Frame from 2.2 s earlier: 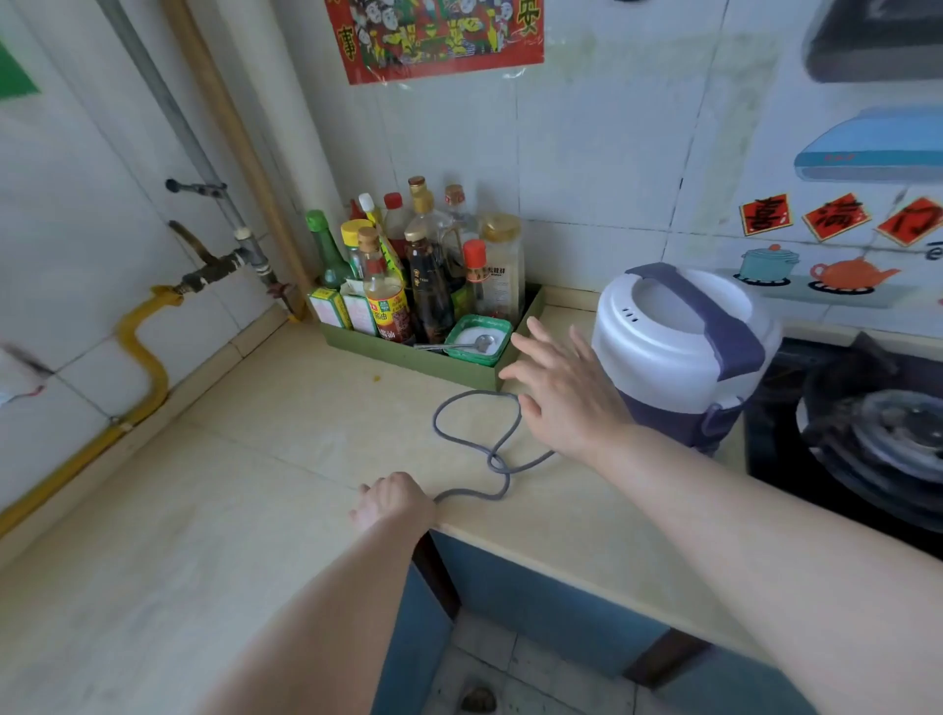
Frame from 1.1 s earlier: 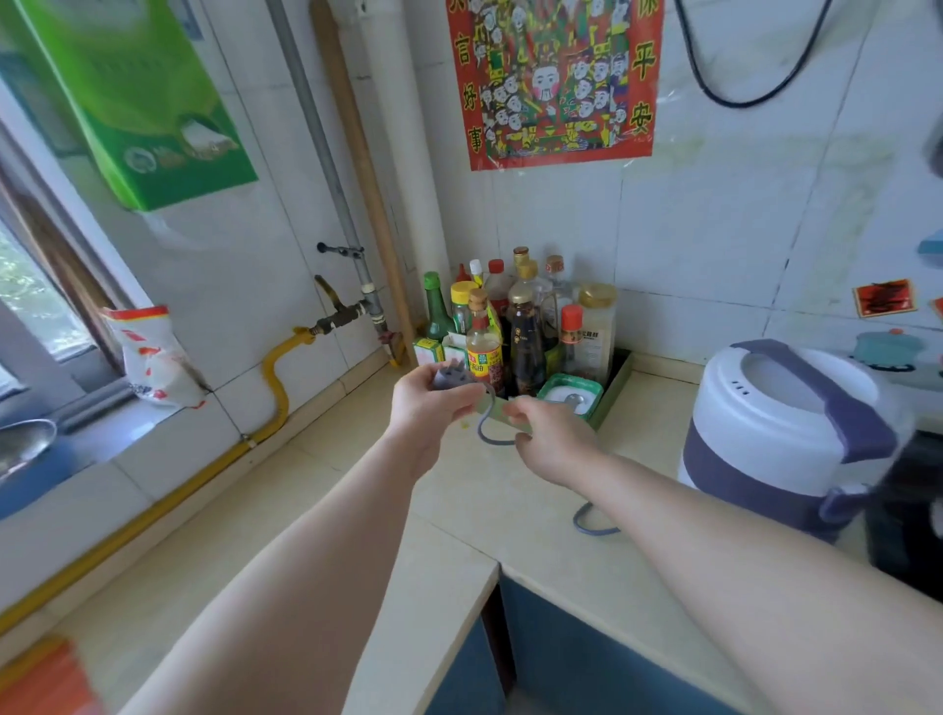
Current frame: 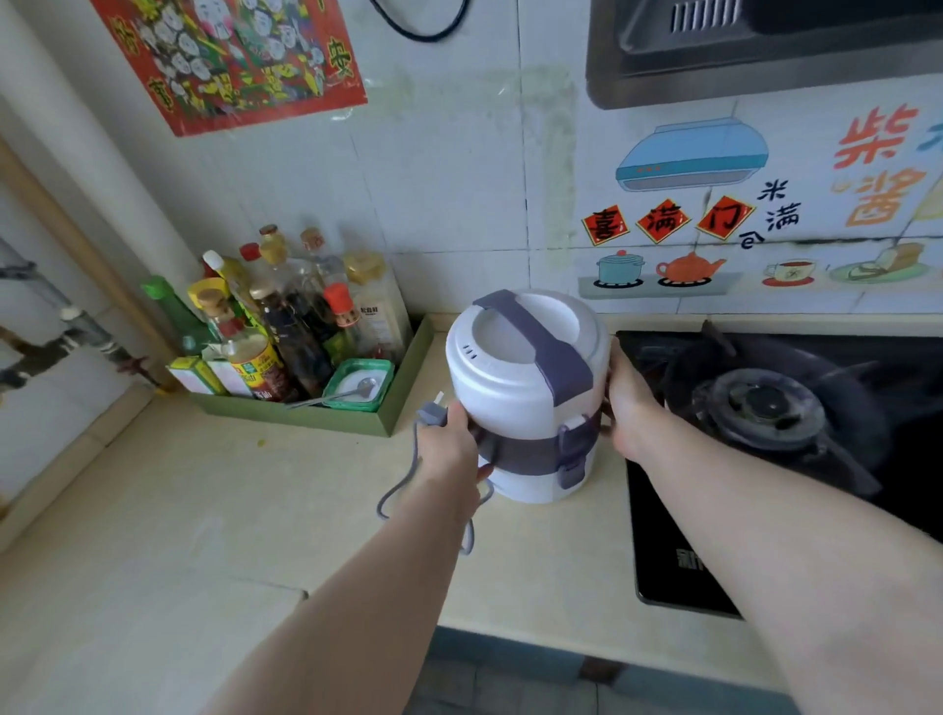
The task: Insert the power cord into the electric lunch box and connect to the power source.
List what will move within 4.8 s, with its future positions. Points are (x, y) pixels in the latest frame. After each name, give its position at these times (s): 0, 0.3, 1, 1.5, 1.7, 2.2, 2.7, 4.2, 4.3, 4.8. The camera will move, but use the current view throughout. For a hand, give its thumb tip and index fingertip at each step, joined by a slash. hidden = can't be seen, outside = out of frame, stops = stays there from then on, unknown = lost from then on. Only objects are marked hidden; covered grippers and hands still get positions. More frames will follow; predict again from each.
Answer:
white and purple electric lunch box: (530, 398) (520, 395) (518, 395) (503, 389) (505, 390) (506, 392) (491, 394) hidden hidden hidden
gray power cord: (395, 489) (386, 464) (476, 315) (459, 312) (447, 403) (422, 375) (375, 331) (358, 95) (358, 95) (372, 84)
left hand: (462, 412)/(472, 419) (452, 387)/(461, 399) (477, 314)/(488, 337) (460, 311)/(464, 324) (439, 337)/(447, 351) (423, 372)/(429, 384) (393, 322)/(397, 332) outside outside outside
right hand: (609, 342)/(575, 368) (608, 353)/(572, 370) (579, 398)/(571, 415) (579, 400)/(577, 422) (598, 358)/(589, 375) (586, 320)/(557, 340) (564, 307)/(572, 331) outside outside outside

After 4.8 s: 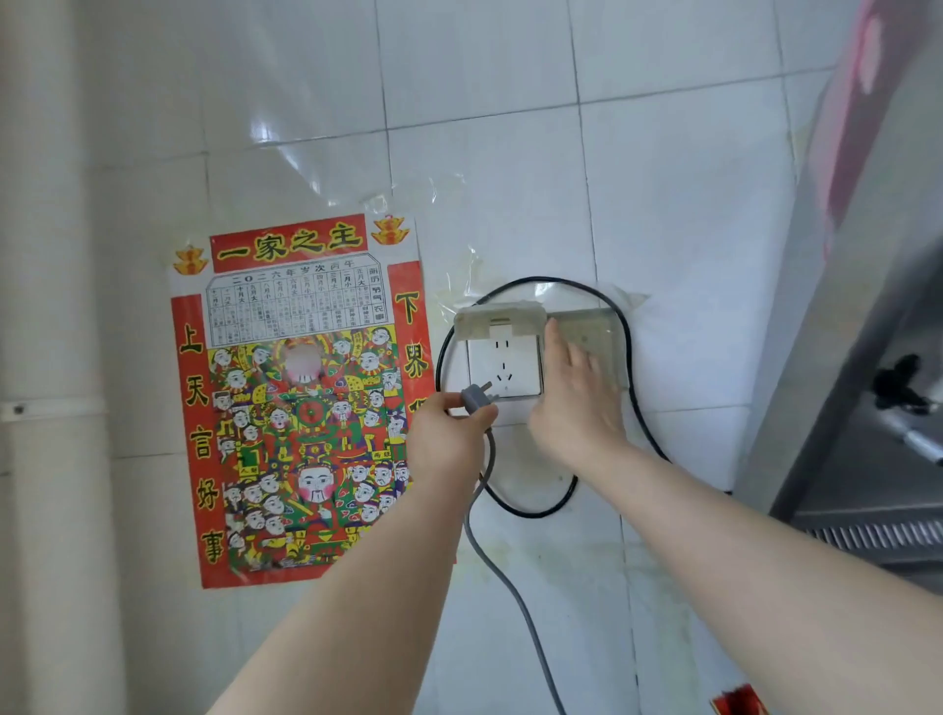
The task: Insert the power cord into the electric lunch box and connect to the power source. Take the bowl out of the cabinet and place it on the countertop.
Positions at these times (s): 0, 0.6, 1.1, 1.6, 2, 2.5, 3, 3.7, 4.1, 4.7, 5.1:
gray power cord: (498, 572) (525, 572) (541, 575) (526, 552) (528, 551) (569, 601) (569, 601) (569, 601) (569, 601) (569, 601) hidden
translucent socket cover: (500, 318) (499, 323) (498, 325) (496, 325) (496, 326) (505, 368) (505, 368) hidden hidden hidden hidden
left hand: (490, 402)/(469, 399) (512, 373)/(492, 375) (513, 374)/(500, 379) (512, 364)/(494, 368) (506, 362)/(484, 382) (464, 466)/(456, 473) outside outside outside unknown
right hand: (543, 397)/(554, 313) (569, 411)/(553, 319) (570, 411)/(554, 323) (566, 414)/(551, 320) (563, 420)/(553, 326) (574, 501)/(551, 423) outside outside outside unknown

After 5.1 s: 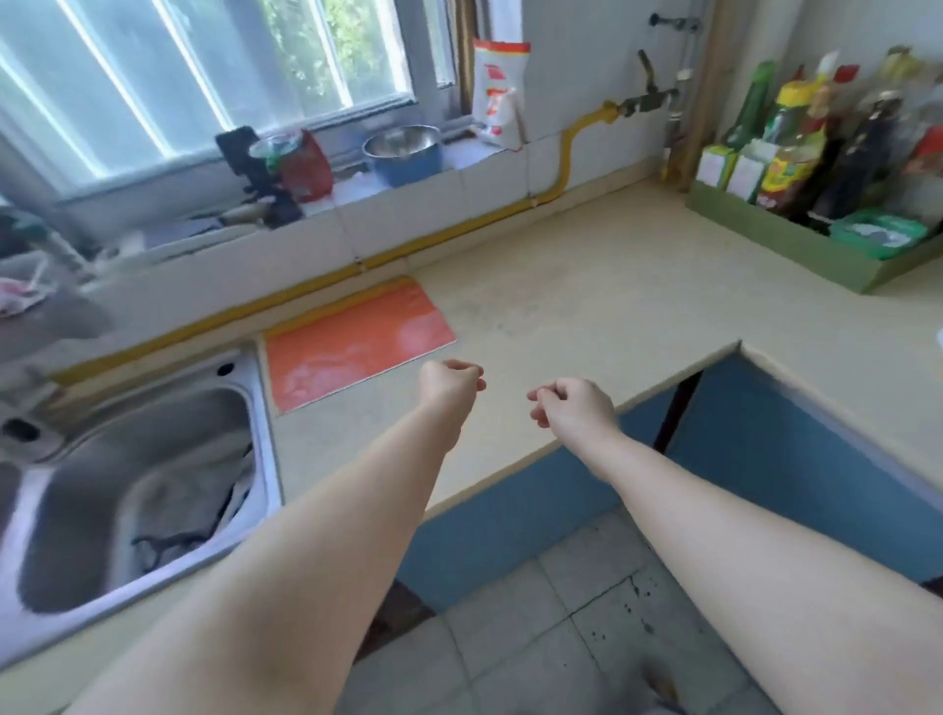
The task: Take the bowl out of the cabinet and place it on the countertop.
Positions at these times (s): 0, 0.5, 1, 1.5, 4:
left hand: (469, 373)/(482, 374) outside outside outside outside
right hand: (548, 390)/(526, 398) (239, 613)/(217, 633) outside outside outside

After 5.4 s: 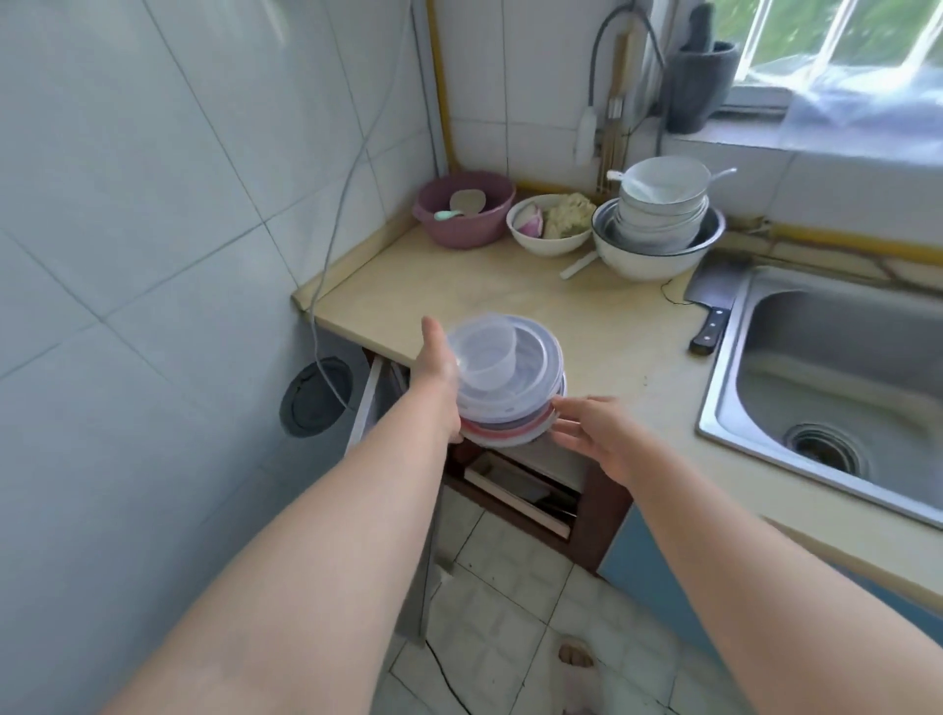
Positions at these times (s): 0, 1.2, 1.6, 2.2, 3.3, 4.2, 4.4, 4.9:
blue cabinet door: (377, 401) (398, 509) (360, 519) (418, 490) (490, 470) (489, 443) (513, 465) (513, 465)
clear plastic measuring cup: (483, 352) (590, 285) stops
round translucent plastic lid: (516, 374) (580, 318) stops
small stainless steel bowl: (508, 408) (578, 347) stops
steel bowl with red-rimmed lid: (508, 432) (578, 365) stops
left hand: (430, 307)/(459, 355) (386, 445)/(375, 453) (296, 566)/(300, 571) (407, 544)/(411, 549) (487, 515)/(502, 507) (465, 507)/(468, 506) (474, 500)/(478, 498) (465, 499)/(472, 492)
right hand: (545, 399)/(547, 405) (545, 442)/(540, 432) (463, 539)/(454, 535) (541, 522)/(531, 519) (595, 544)/(579, 526) (607, 499)/(607, 451) (617, 515)/(613, 469) (618, 576)/(586, 525)

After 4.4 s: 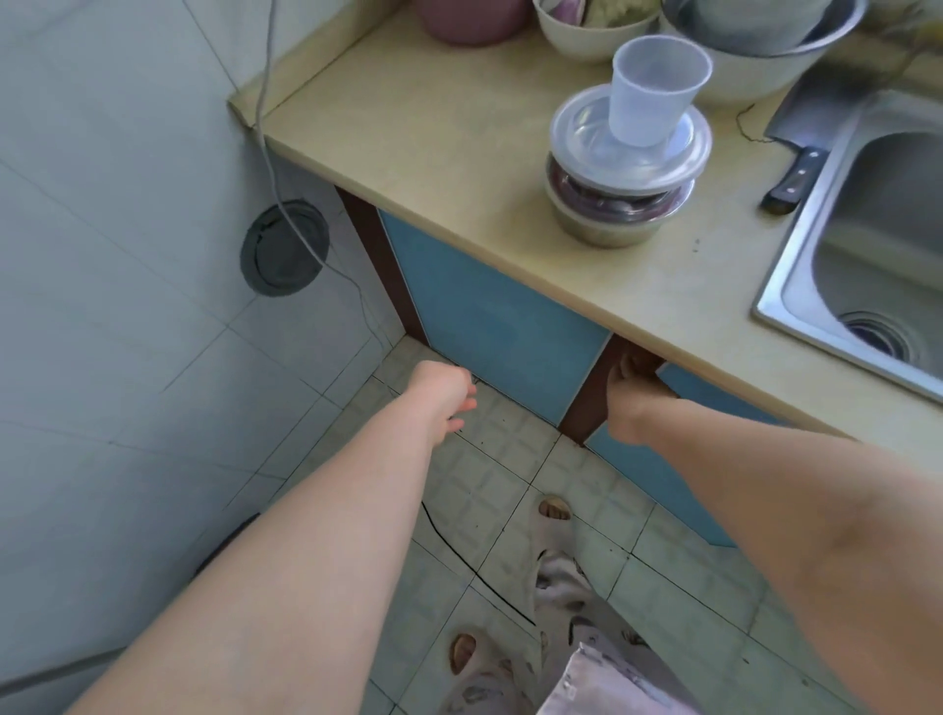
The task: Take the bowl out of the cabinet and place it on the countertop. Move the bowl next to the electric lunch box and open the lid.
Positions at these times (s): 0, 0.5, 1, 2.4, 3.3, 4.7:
clear plastic measuring cup: (656, 88) (656, 88) (656, 88) outside hidden hidden
round translucent plastic lid: (628, 147) (628, 147) (628, 147) (924, 477) hidden hidden
small stainless steel bowl: (619, 195) (619, 195) (619, 195) (871, 502) hidden hidden
steel bowl with red-rimmed lid: (614, 221) (614, 221) (614, 221) (813, 506) hidden hidden
left hand: (464, 380)/(468, 377) (452, 384)/(462, 374) (530, 221)/(527, 250) outside unknown
right hand: (627, 403)/(629, 352) (624, 473)/(593, 415) (733, 206)/(717, 204) outside unknown

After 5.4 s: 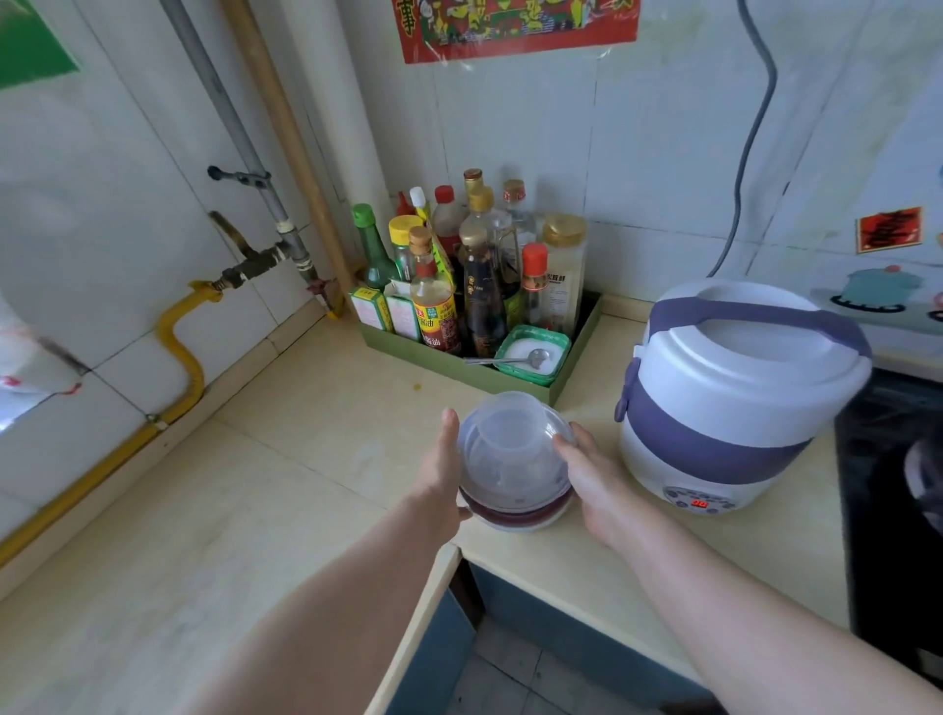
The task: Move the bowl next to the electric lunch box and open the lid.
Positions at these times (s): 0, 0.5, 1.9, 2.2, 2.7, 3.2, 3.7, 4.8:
clear plastic measuring cup: (513, 431) (516, 432) hidden (374, 459) stops
round translucent plastic lid: (514, 461) (517, 462) (517, 462) (515, 452) (525, 450) (504, 394) (405, 403) (312, 637)
small stainless steel bowl: (514, 484) (514, 479) (514, 479) (514, 479) (524, 472) (517, 453) (522, 451) (315, 570)
left hand: (453, 407)/(480, 434) (538, 453)/(479, 377) (410, 469)/(354, 408) (481, 497)/(483, 418) (512, 509)/(516, 425) (454, 391)/(463, 366) (356, 420)/(373, 420) (235, 578)/(266, 591)
right hand: (554, 434)/(568, 418) (558, 448)/(582, 415) (554, 494)/(567, 486) (576, 486)/(557, 505) (581, 470)/(566, 461) (574, 456)/(589, 433) (567, 456)/(569, 473) (362, 545)/(368, 558)

